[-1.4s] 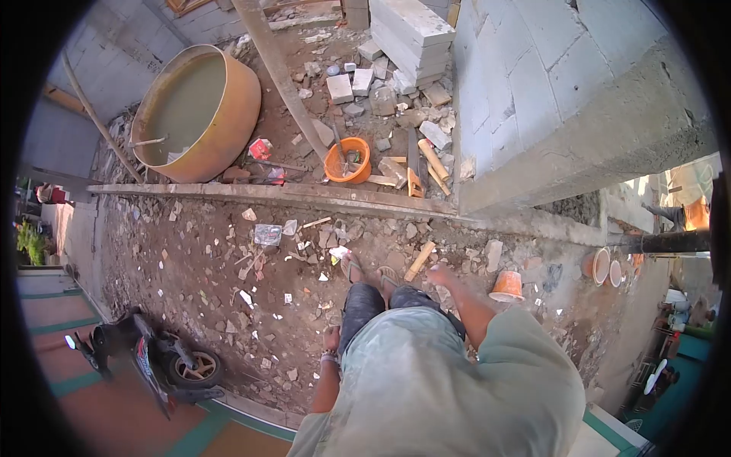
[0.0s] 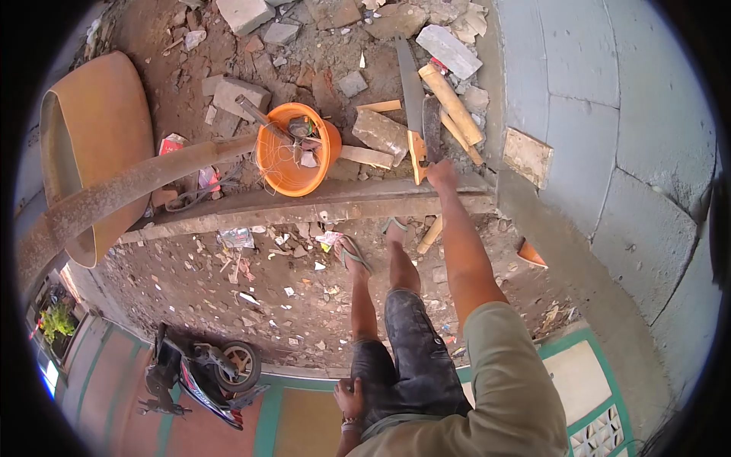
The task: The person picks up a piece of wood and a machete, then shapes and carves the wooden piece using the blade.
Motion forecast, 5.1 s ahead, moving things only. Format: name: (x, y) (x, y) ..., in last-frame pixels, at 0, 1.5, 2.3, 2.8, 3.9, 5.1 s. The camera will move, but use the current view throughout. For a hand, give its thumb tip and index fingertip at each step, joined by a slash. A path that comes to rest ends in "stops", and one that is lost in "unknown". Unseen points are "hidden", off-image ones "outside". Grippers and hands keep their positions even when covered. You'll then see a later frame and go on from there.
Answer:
machete with broad dark blade: (433, 135) outside (477, 386) (484, 303) (469, 310) (426, 259)
short flat pale wood slat: (365, 157) (365, 157) (365, 157) (374, 154) (388, 259) (384, 220)
left hand: (360, 381)/(350, 383) (360, 368)/(342, 366) (369, 336)/(357, 331) (378, 171)/(378, 151) (383, 264)/(399, 253) (376, 228)/(384, 219)
right hand: (430, 166)/(441, 166) (423, 395)/(426, 395) (472, 362)/(456, 360) (472, 296)/(460, 293) (454, 288)/(445, 283) (431, 254)/(430, 255)

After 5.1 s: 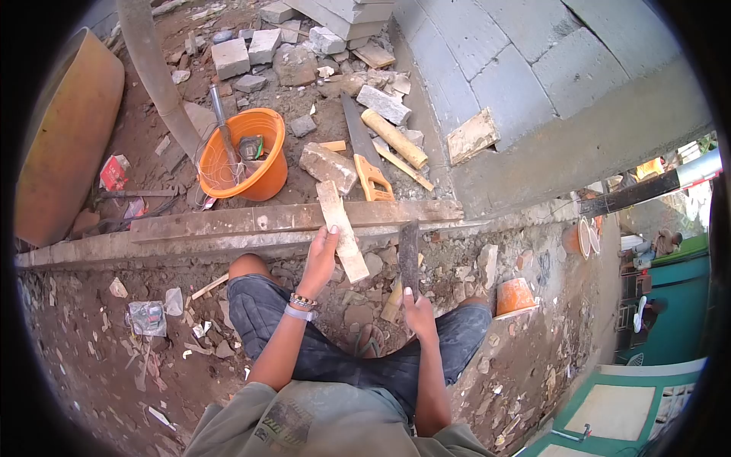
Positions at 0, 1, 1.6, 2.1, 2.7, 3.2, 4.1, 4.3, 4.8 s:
machete with broad dark blade: (409, 263) (419, 262) (400, 254) (402, 237) (370, 243) (404, 270) (376, 238) (383, 239) (407, 241)
short flat pale wood slat: (342, 231) (333, 196) (333, 197) (339, 253) (350, 265) (354, 264) (353, 265) (352, 258) (341, 206)
left hand: (334, 226)/(342, 222) (331, 195)/(319, 197) (330, 204)/(330, 206) (337, 254)/(343, 255) (345, 262)/(358, 267) (349, 261)/(359, 267) (341, 280)/(348, 248) (365, 277)/(351, 243) (352, 194)/(341, 175)
right hand: (409, 285)/(406, 299) (415, 291)/(400, 305) (400, 287)/(389, 298) (399, 269)/(385, 284) (376, 271)/(374, 268) (384, 271)/(381, 268) (371, 274)/(369, 293) (381, 272)/(372, 295) (401, 275)/(387, 290)

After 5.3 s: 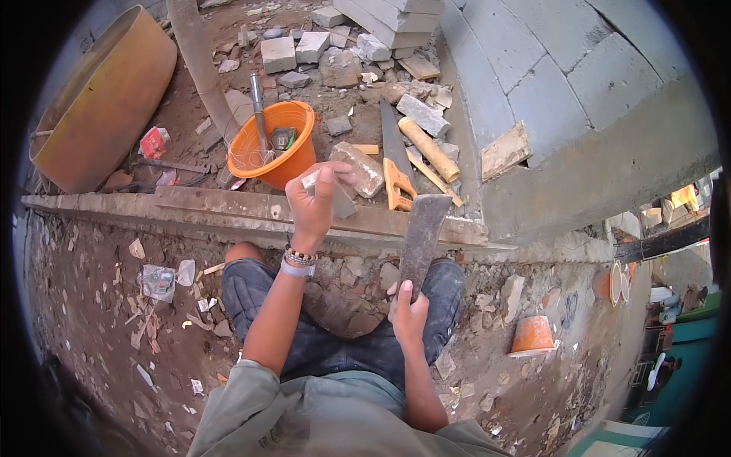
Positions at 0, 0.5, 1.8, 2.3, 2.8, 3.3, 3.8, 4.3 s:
machete with broad dark blade: (419, 246) (378, 234) (386, 218) (396, 215) (377, 225) (383, 217) (494, 222) (442, 192)
short flat pale wood slat: (335, 194) (343, 198) (371, 206) (366, 202) (361, 194) (359, 200) (355, 203) (377, 205)
left hand: (329, 164)/(343, 171) (297, 184)/(325, 186) (380, 202)/(376, 199) (363, 193)/(367, 186) (360, 183)/(364, 182) (342, 179)/(350, 183) (329, 178)/(341, 183) (382, 184)/(381, 188)
right hand: (407, 280)/(390, 292) (378, 272)/(366, 285) (387, 262)/(384, 271) (390, 253)/(383, 261) (379, 264)/(377, 268) (375, 262)/(371, 267) (441, 249)/(421, 234) (425, 243)/(405, 245)

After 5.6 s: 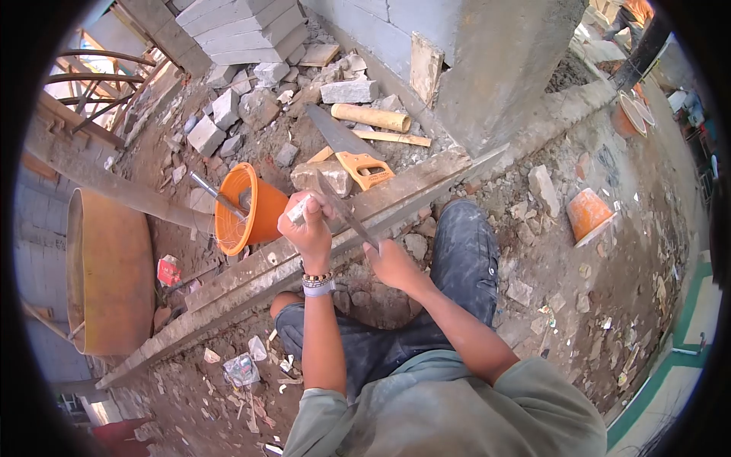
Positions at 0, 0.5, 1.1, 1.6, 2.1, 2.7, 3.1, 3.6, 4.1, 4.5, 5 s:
machete with broad dark blade: (347, 215) (341, 207) (341, 177) (345, 206) (350, 222) (347, 197) (347, 194) (345, 206) stops
right hand: (366, 243)/(374, 251) (361, 241)/(369, 251) (360, 230)/(362, 236) (361, 243)/(367, 253) (363, 245)/(370, 253) (358, 237)/(362, 250) (357, 234)/(361, 246) (357, 243)/(363, 255) stops

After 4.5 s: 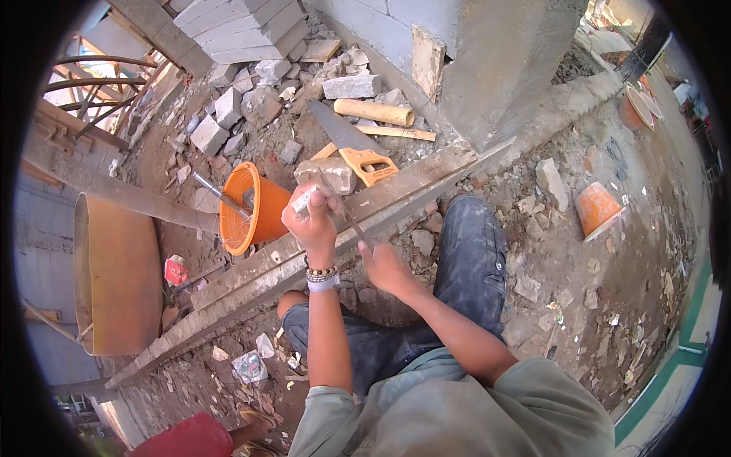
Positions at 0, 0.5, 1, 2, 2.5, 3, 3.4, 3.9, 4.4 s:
machete with broad dark blade: (346, 215) (345, 210) (341, 203) (362, 212) (373, 216) stops
short flat pale wood slat: (308, 201) (309, 202) (307, 203) (313, 216) (301, 216) (310, 245) (321, 226) stops
left hand: (313, 194)/(325, 192) (313, 194)/(326, 192) (307, 200)/(320, 195) (278, 195)/(300, 191) (226, 205)/(253, 196) (236, 219)/(256, 211) (285, 188)/(291, 185) (302, 188)/(283, 193) (329, 269)/(329, 239)
right hand: (361, 240)/(370, 253) (358, 239)/(366, 255) (357, 236)/(364, 254) (374, 231)/(364, 261) (384, 247)/(367, 259) (392, 239)/(366, 254) (389, 247)/(371, 256) stops

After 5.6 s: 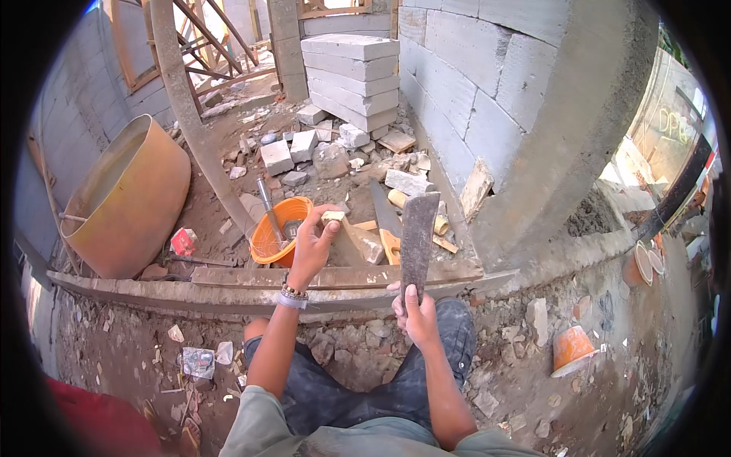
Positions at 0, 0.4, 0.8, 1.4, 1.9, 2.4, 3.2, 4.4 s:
machete with broad dark blade: (416, 247) (388, 254) (383, 248) (388, 225) (383, 225) (395, 224) (365, 251) (366, 250)
short flat pale wood slat: (342, 236) (354, 252) (344, 238) (346, 235) stops
left hand: (339, 220)/(336, 211) (354, 240)/(347, 230) (346, 226)/(340, 215) stops
right hand: (411, 284)/(391, 289) (389, 296)/(378, 304) (387, 285)/(373, 295) (380, 275)/(379, 280) (382, 273)/(384, 265) (388, 265)/(383, 266) (367, 283)/(375, 277) (368, 277)/(371, 275)

